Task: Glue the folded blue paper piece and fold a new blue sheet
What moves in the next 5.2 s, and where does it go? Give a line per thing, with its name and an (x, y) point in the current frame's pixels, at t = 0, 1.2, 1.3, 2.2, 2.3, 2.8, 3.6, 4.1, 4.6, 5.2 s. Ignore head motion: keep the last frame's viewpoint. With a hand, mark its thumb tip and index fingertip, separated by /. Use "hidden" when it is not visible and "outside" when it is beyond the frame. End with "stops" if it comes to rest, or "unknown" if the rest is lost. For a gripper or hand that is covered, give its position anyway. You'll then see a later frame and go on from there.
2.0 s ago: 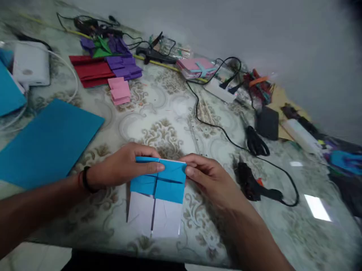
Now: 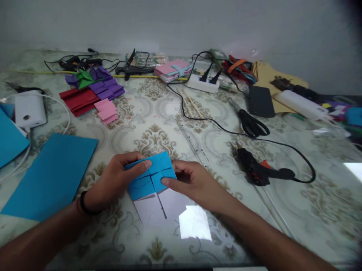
folded blue and white paper piece: (157, 192) (162, 204) (162, 207) (152, 188) (148, 182) (152, 181) (152, 184) stops
left hand: (151, 163)/(143, 174) (157, 193)/(155, 200) (158, 195)/(154, 202) unknown
right hand: (159, 182)/(165, 184) (159, 179)/(179, 190) (159, 180)/(178, 191) (146, 183)/(160, 182) (144, 173)/(157, 177) (150, 166)/(160, 179) stops

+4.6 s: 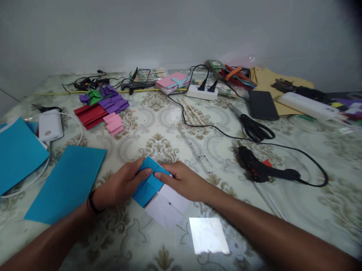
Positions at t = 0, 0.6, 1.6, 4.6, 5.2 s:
folded blue and white paper piece: (157, 191) (157, 192) (160, 199) stops
left hand: (153, 169)/(148, 178) (155, 170)/(148, 179) (154, 170)/(146, 183) (142, 159)/(148, 164) (146, 157)/(137, 173)

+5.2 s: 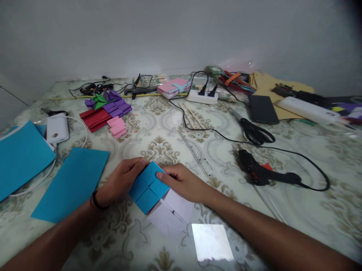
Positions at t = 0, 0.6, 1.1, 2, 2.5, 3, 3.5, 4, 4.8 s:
left hand: (148, 158)/(139, 174) (146, 156)/(139, 175) (143, 153)/(147, 163) (141, 151)/(139, 172) (142, 152)/(140, 172) (146, 156)/(140, 174) (148, 158)/(148, 170) (148, 159)/(151, 165) (149, 161)/(146, 164)

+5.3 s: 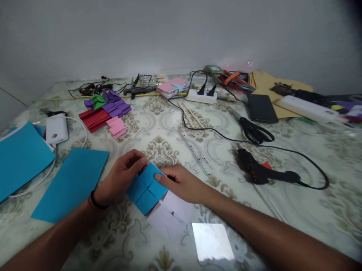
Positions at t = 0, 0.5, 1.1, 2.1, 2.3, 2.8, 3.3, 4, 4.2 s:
left hand: (147, 158)/(145, 164) (148, 161)/(144, 164) (147, 163)/(142, 164) (147, 161)/(146, 160) (147, 161)/(147, 161) (137, 151)/(149, 159) (142, 152)/(151, 159) (143, 154)/(150, 154) (140, 153)/(151, 158)

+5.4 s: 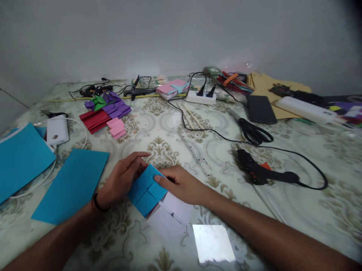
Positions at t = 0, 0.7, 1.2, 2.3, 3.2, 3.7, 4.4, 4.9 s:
folded blue and white paper piece: (158, 202) (158, 202) (158, 202) (158, 203) (158, 202) (159, 200) (159, 195) (159, 191)
left hand: (142, 156)/(151, 155) (142, 156)/(153, 163) (141, 158)/(151, 153) (144, 160)/(150, 151) (148, 162)/(157, 167) (145, 159)/(148, 176) (148, 160)/(137, 178) (152, 170)/(151, 176)
right hand: (153, 177)/(167, 188) (153, 177)/(166, 189) (153, 177)/(166, 189) (153, 178)/(166, 188) (153, 178)/(166, 188) (153, 175)/(166, 187) (155, 172)/(166, 184) (157, 167)/(164, 181)

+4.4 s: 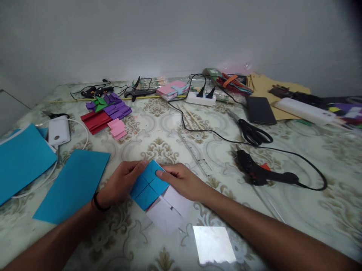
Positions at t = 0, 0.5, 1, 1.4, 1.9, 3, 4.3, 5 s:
folded blue and white paper piece: (159, 196) (159, 191) (157, 187) (158, 190) (159, 189) (160, 186) (162, 192) (162, 202)
black hot glue gun: (255, 170) (255, 170) (255, 170) (255, 170) (234, 153) (201, 154) (203, 170) (203, 175)
left hand: (148, 161)/(138, 179) (153, 170)/(152, 177) (152, 167)/(152, 170) (156, 181)/(155, 162) (155, 179)/(155, 161) (155, 172)/(152, 158) (155, 179)/(156, 160) (156, 182)/(160, 173)
right hand: (155, 173)/(167, 184) (157, 167)/(164, 181) (265, 172)/(255, 164) (262, 177)/(254, 166) (213, 159)/(219, 166) (199, 176)/(195, 167) (193, 177)/(197, 184) (192, 183)/(195, 185)

